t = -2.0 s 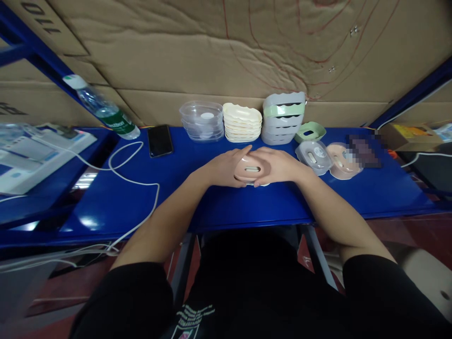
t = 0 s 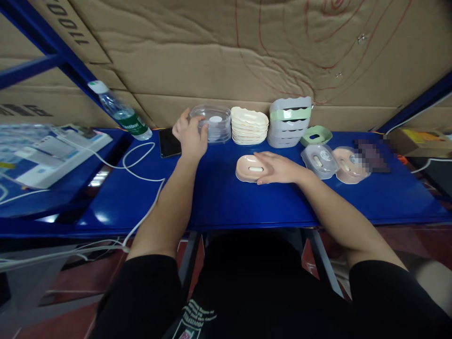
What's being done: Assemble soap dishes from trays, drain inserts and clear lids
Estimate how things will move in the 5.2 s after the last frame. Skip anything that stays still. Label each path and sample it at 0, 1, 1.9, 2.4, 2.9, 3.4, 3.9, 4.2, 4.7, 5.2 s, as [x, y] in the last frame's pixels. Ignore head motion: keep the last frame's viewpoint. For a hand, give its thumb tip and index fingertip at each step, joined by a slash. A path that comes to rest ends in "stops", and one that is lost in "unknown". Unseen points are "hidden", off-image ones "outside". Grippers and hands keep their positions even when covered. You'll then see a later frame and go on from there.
pink soap dish with slotted insert: [251, 169] [251, 169] [251, 169] [255, 169] [256, 168] [256, 169] [259, 167] [257, 164] [282, 167] [295, 164]
clear plastic lid: [210, 117] [209, 86] [254, 158] [256, 164] [256, 165] [256, 165] [259, 163] [258, 161] [282, 163] [295, 160]
left hand: [210, 123]/[204, 119] [214, 100]/[208, 101] [246, 169]/[241, 128] [248, 178]/[250, 148] [247, 181]/[252, 152] [247, 181]/[253, 152] [247, 177]/[250, 151] [247, 167]/[252, 151] [247, 170]/[250, 153] [248, 170]/[250, 156]
right hand: [256, 185]/[251, 153] [256, 184]/[251, 153] [262, 178]/[256, 144] [264, 179]/[256, 148] [266, 181]/[256, 149] [265, 184]/[255, 152] [263, 184]/[258, 154] [253, 185]/[244, 160] [269, 169]/[268, 158] [280, 161]/[284, 152]

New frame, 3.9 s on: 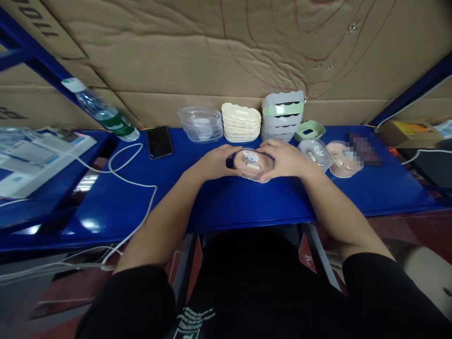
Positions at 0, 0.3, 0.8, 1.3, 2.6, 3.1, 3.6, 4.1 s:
pink soap dish with slotted insert: [253, 165] [251, 162] [276, 164] [290, 160] [299, 161] [305, 155] stops
clear plastic lid: [253, 161] [251, 159] [276, 160] [290, 157] [299, 158] [306, 151] stops
cream soap dish tray: [242, 113] [242, 113] [242, 113] [242, 113] [242, 113] [242, 113] [245, 115] [250, 91]
left hand: [242, 175]/[243, 149] [241, 166]/[246, 148] [242, 168]/[244, 151] [242, 169]/[244, 154] [241, 166]/[243, 152] [212, 133]/[206, 121] [235, 121]/[237, 122] [233, 113]/[233, 110]
right hand: [258, 183]/[252, 152] [248, 184]/[237, 159] [264, 167]/[263, 156] [275, 158]/[278, 148] [278, 148]/[284, 140] [246, 182]/[239, 169] [248, 182]/[241, 168] [249, 170]/[245, 157]

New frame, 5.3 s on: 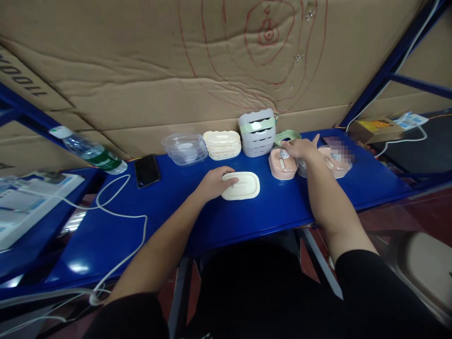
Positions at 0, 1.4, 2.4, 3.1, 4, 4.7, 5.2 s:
green drain insert: [287, 138] [227, 158] [235, 182] [232, 179] stops
clear plastic lid: [184, 144] [184, 144] [184, 144] [184, 144] [182, 146] [232, 145] [224, 160]
left hand: [236, 178]/[235, 175] [237, 178]/[221, 145] [231, 197]/[236, 166] [233, 196]/[230, 167] [182, 150]/[181, 149] [223, 162]/[225, 160] [238, 175]/[242, 166]
right hand: [281, 142]/[287, 148] [239, 154]/[242, 163] [249, 197]/[230, 164] [244, 193]/[231, 166] [243, 193]/[232, 168] [235, 180]/[238, 137] [238, 177]/[231, 145]

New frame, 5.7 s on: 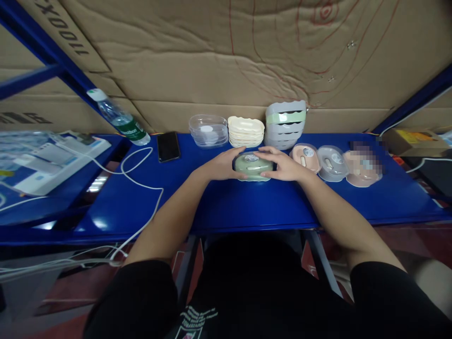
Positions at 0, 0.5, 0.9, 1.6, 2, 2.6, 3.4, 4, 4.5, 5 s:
green drain insert: [254, 169] [253, 169] [254, 168] [253, 166] [274, 163] [278, 163] [281, 164] stops
clear plastic lid: [254, 163] [253, 165] [254, 164] [253, 162] [273, 159] [277, 160] [281, 158] stops
grey drain insert: [286, 107] [286, 107] [286, 107] [286, 107] [286, 107] [286, 107] [282, 108] [282, 107] [255, 152] [232, 139]
left hand: [247, 179]/[247, 146] [245, 184]/[253, 153] [246, 184]/[255, 154] [246, 179]/[249, 151] [243, 169]/[244, 152] [244, 169]/[244, 154] [243, 170]/[244, 154] [245, 171]/[245, 155] [253, 159]/[243, 130] [217, 136]/[202, 109]
right hand: [260, 177]/[251, 154] [261, 182]/[255, 158] [262, 182]/[262, 162] [255, 182]/[247, 166] [266, 167]/[273, 154] [267, 167]/[273, 149] [288, 114]/[292, 98] [289, 110]/[287, 101] [282, 115]/[274, 112] [251, 154]/[255, 124]

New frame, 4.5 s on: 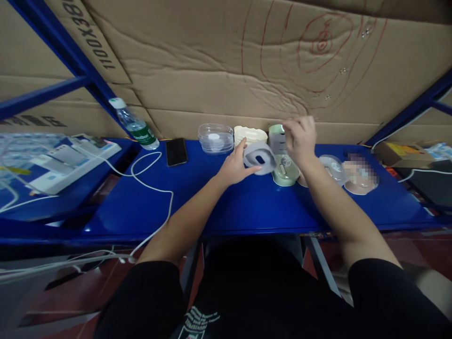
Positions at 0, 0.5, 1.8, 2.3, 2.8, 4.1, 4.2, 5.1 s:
grey drain insert: [259, 159] [241, 147] [250, 184] [253, 186] [252, 187] [252, 187] [253, 187] [241, 165]
cream soap dish tray: [250, 134] [250, 134] [253, 136] [254, 125] [253, 163] [266, 150] [273, 142] [243, 196]
left hand: [257, 166]/[249, 139] [225, 144]/[214, 120] [245, 144]/[246, 138] [239, 135]/[240, 134] [239, 148]/[237, 153] [246, 193]/[250, 154] [243, 206]/[252, 164] [240, 182]/[240, 157]
right hand: [285, 127]/[277, 125] [258, 160]/[261, 134] [257, 197]/[267, 189] [252, 185]/[254, 173] [254, 185]/[252, 149] [263, 170]/[268, 136] [267, 165]/[278, 128] [248, 212]/[240, 184]

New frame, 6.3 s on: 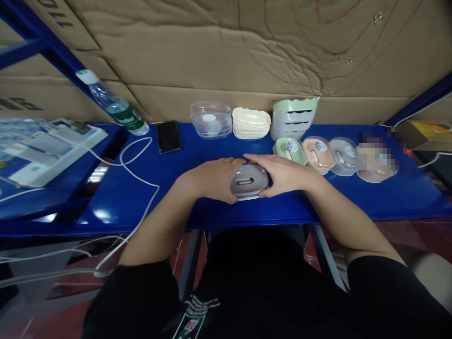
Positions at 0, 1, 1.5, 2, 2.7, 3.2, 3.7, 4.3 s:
grey drain insert: [249, 180] [253, 175] [245, 168] stops
clear plastic lid: [211, 117] [211, 117] [211, 117] [215, 118] [245, 125] [249, 155] [244, 165] [246, 162]
left hand: [235, 200]/[249, 170] [238, 191]/[252, 164] [237, 144]/[232, 126] [219, 124]/[219, 126] [247, 149]/[233, 147] [233, 162]/[227, 118] [236, 184]/[240, 148] [233, 178]/[242, 147]
right hand: [260, 195]/[242, 154] [263, 191]/[248, 157] [255, 183]/[245, 157] [252, 183]/[244, 157] [248, 173]/[255, 120] [256, 174]/[242, 148] [252, 180]/[238, 159] [253, 177]/[239, 157]

